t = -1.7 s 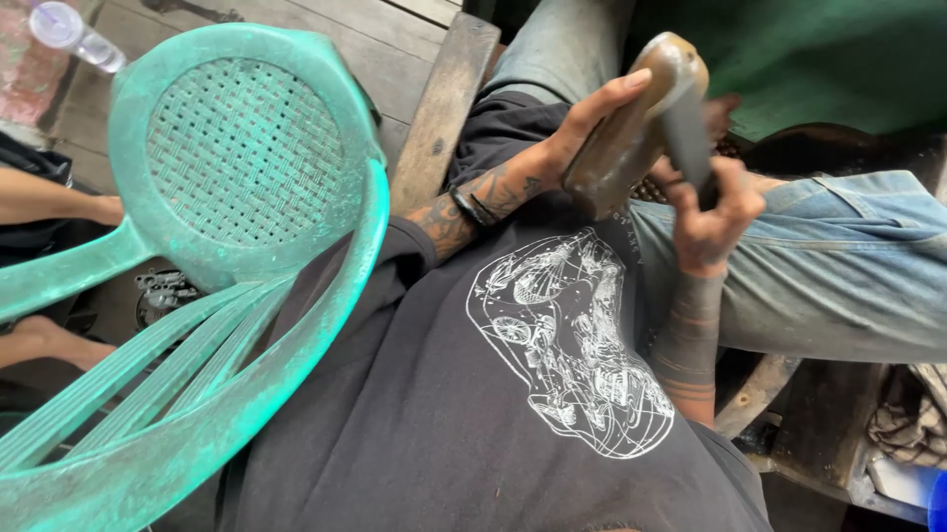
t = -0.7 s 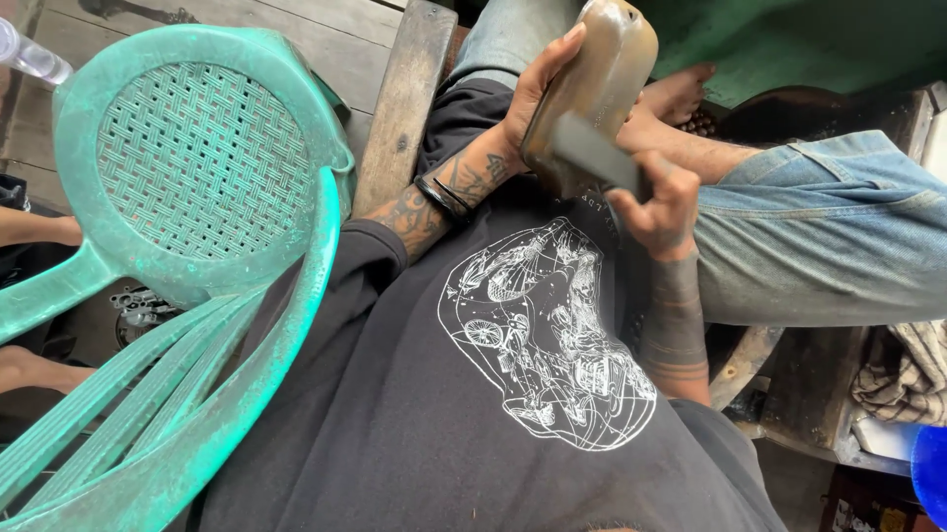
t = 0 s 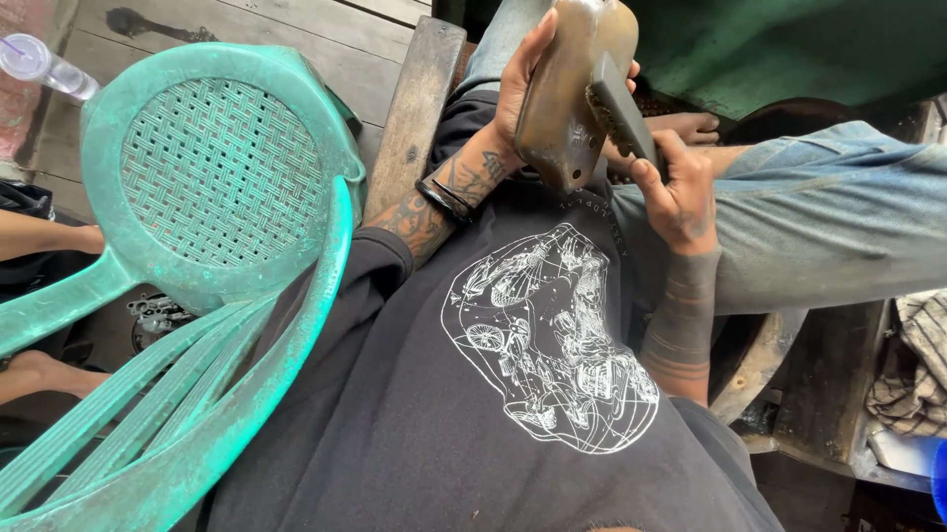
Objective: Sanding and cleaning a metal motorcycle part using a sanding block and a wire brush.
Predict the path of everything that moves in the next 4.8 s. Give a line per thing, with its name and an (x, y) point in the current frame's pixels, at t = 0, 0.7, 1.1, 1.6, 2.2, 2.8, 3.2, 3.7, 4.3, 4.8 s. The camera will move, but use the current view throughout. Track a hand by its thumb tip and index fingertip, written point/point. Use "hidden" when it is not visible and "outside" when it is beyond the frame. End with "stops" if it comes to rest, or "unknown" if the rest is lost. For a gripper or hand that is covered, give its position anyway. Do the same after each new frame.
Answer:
brown metal motorcycle cover: (574, 89) (562, 89) (564, 91) (568, 83) (579, 110) (587, 121) (592, 122) (584, 121) (619, 116) (660, 143)
black-handled wire brush: (624, 115) (683, 107) (719, 141) (579, 174) (615, 157) (610, 154) (603, 172) (663, 146) (823, 138) (790, 122)
left hand: (555, 12)/(627, 37) (522, 13)/(617, 60) (530, 21)/(618, 50) (543, 25)/(613, 58) (575, 44)/(622, 80) (585, 58)/(629, 100) (599, 63)/(627, 102) (583, 53)/(629, 95) (636, 58)/(662, 93) (652, 79)/(709, 108)
right hand: (639, 155)/(641, 158) (684, 150)/(670, 146) (712, 190)/(688, 146) (589, 200)/(605, 167) (614, 185)/(631, 158) (630, 186)/(633, 148) (614, 200)/(622, 157) (679, 178)/(686, 141) (808, 185)/(832, 146) (793, 169)/(831, 121)

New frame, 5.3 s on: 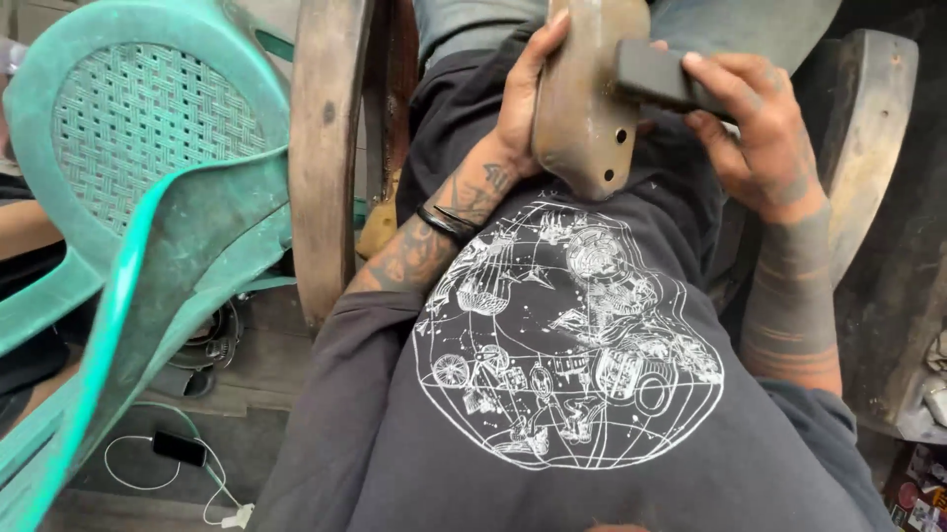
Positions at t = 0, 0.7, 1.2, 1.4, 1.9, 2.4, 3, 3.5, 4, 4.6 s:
brown metal motorcycle cover: (590, 92) (575, 88) (572, 89) (580, 94) (577, 93) (576, 91) (575, 93) (571, 88) stops
black-handled wire brush: (678, 80) (640, 91) (634, 98) (692, 60) (681, 58) (668, 93) (692, 77) (654, 108) (648, 119) (663, 78)
left hand: (564, 18)/(645, 30) (553, 45)/(601, 52) (555, 38)/(605, 43) (572, 39)/(622, 49) (573, 40)/(616, 53) (574, 33)/(616, 52) (576, 29)/(620, 52) (558, 35)/(604, 52) (561, 32)/(609, 53) (554, 18)/(605, 36)
right hand: (697, 110)/(691, 60) (677, 123)/(667, 73) (675, 123)/(653, 71) (724, 91)/(709, 37) (712, 88)/(695, 36) (668, 123)/(669, 65) (686, 107)/(701, 49) (656, 133)/(659, 77) (646, 138)/(652, 89) (659, 107)/(670, 57)

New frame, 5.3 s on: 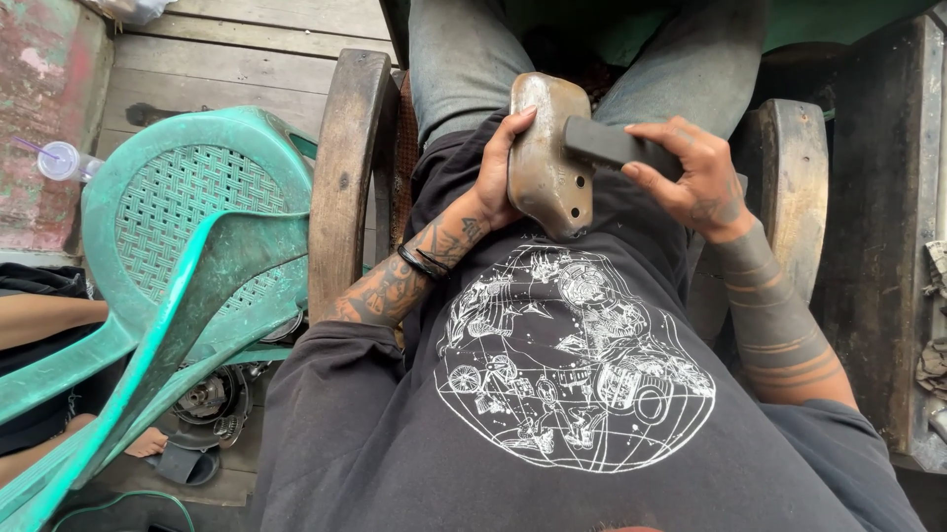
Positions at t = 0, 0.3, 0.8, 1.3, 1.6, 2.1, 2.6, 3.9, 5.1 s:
black-handled wire brush: (626, 149) (639, 133) (644, 144) (646, 141) (634, 149) (636, 149) (633, 152) (627, 155) (621, 168)
right hand: (626, 164)/(629, 131) (637, 149)/(641, 117) (637, 157)/(645, 119) (641, 157)/(652, 116) (629, 165)/(635, 130) (632, 159)/(636, 128) (629, 167)/(634, 133) (623, 166)/(632, 138) (613, 179)/(613, 154)

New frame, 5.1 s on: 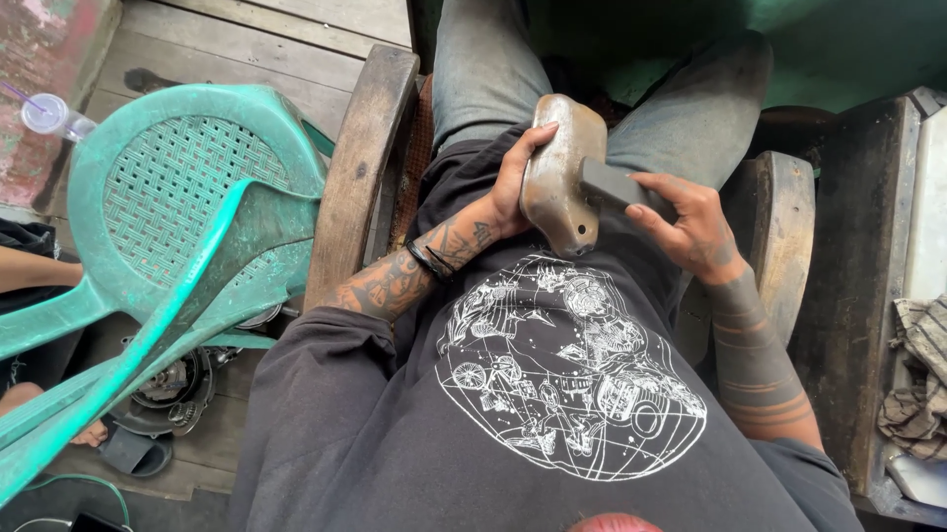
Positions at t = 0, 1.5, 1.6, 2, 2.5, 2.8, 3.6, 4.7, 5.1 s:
black-handled wire brush: (632, 192) (628, 176) (640, 162) (604, 206) (627, 199) (680, 143) (618, 190) (614, 191) (635, 186)
left hand: (558, 124)/(589, 146) (545, 126)/(570, 125) (543, 111)/(593, 131) (539, 111)/(583, 130) (563, 122)/(603, 152) (575, 126)/(602, 145) (571, 126)/(599, 142) (554, 122)/(604, 154) (545, 121)/(604, 152)
right hand: (623, 202)/(625, 178) (633, 191)/(631, 171) (643, 176)/(646, 164) (607, 220)/(604, 188) (642, 207)/(635, 181) (677, 162)/(681, 154) (614, 211)/(632, 156) (619, 207)/(635, 180) (634, 206)/(659, 177)

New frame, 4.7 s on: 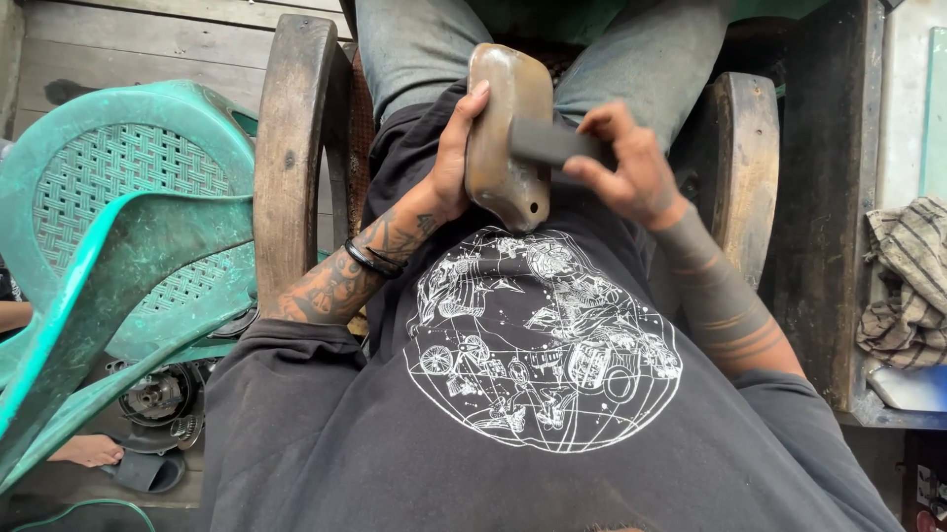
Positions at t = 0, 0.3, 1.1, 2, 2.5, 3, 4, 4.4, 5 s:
black-handled wire brush: (565, 146) (585, 139) (580, 159) (607, 120) (604, 132) (608, 124) (579, 130) (582, 136) (586, 165)
left hand: (481, 83)/(545, 109) (469, 84)/(546, 106) (504, 157)/(530, 77) (488, 94)/(565, 118) (471, 87)/(554, 119) (483, 97)/(499, 147) (509, 127)/(504, 80) (514, 143)/(501, 69) (524, 128)/(492, 50)
right hand: (572, 163)/(586, 131) (587, 160)/(610, 124) (582, 178)/(590, 140) (608, 145)/(620, 122) (601, 155)/(617, 129) (609, 147)/(620, 124) (578, 153)/(610, 127) (576, 157)/(611, 123) (592, 186)/(597, 155)

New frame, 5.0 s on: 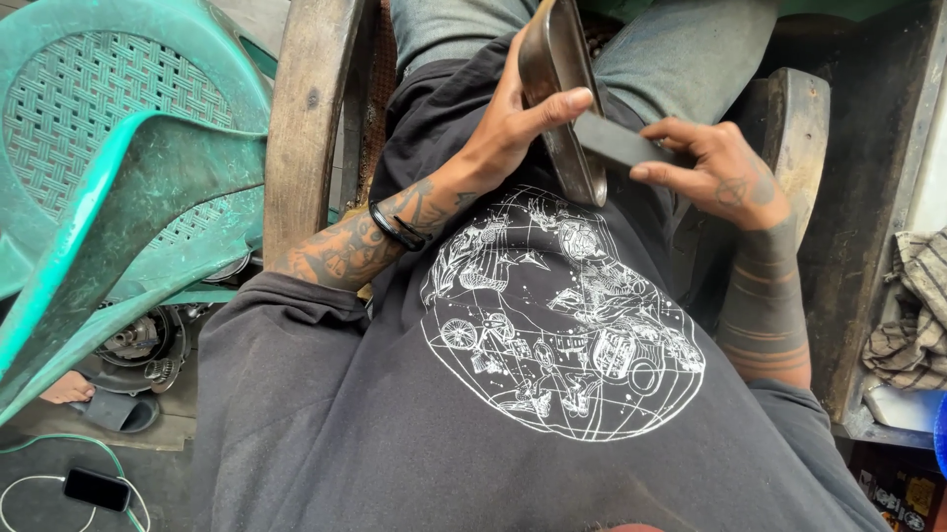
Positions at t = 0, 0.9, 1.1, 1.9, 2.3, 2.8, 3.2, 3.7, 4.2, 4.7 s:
brown metal motorcycle cover: (565, 98) (550, 132) stops
black-handled wire brush: (629, 148) (641, 129) (613, 172) (620, 160) (650, 121) (659, 119) (676, 97) (636, 130) (641, 120) (641, 123)
left hand: (584, 98)/(554, 5) (580, 74)/(594, 116) (581, 81)/(581, 114) (585, 79)/(582, 127) (581, 77)/(596, 115) (580, 74)/(580, 123) (580, 76)/(585, 113) (582, 76)/(575, 115) (579, 75)/(593, 117) (578, 73)/(596, 117)
right hand: (633, 171)/(640, 139) (633, 159)/(648, 111) (611, 198)/(610, 147) (619, 187)/(645, 142) (643, 158)/(676, 117) (649, 151)/(684, 114) (662, 130)/(701, 103) (627, 163)/(663, 130) (630, 147)/(670, 123) (636, 143)/(655, 102)

